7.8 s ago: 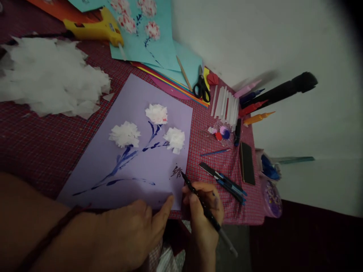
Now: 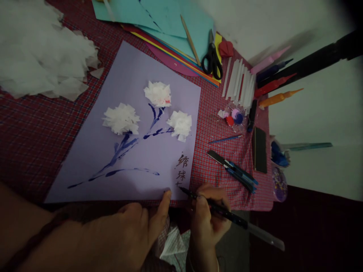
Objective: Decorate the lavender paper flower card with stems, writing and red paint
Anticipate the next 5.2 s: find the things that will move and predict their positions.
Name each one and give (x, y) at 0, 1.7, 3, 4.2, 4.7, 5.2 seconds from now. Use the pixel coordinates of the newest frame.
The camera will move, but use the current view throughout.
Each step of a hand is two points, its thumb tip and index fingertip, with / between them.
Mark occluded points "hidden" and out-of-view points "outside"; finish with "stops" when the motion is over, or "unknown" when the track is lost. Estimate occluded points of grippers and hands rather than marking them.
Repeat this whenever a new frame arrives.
lavender paper flower card: hidden (137, 132) (141, 136) (146, 141) stops
black brush pen: (228, 215) (229, 217) (233, 213) (185, 260) (176, 267) outside
right hand: (201, 195)/(198, 202) (200, 197)/(198, 204) (226, 199)/(222, 186) (164, 258)/(161, 262) (155, 266)/outside outside

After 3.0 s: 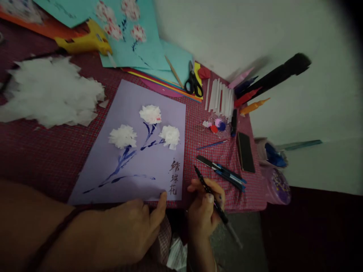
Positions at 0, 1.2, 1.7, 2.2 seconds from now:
black brush pen: (217, 205) (179, 248) (171, 253) outside
left hand: (147, 226)/(158, 222) outside/(153, 242) outside/(151, 248) outside
right hand: (211, 194)/(207, 183) (162, 247)/(159, 252) (154, 254)/(153, 261) outside

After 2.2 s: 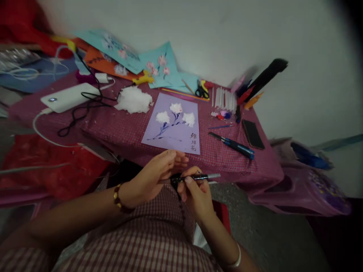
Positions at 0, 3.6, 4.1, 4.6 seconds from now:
right hand: (187, 176)/(186, 179) (282, 100)/(281, 106) (230, 117)/(225, 117) (224, 129)/(220, 131)

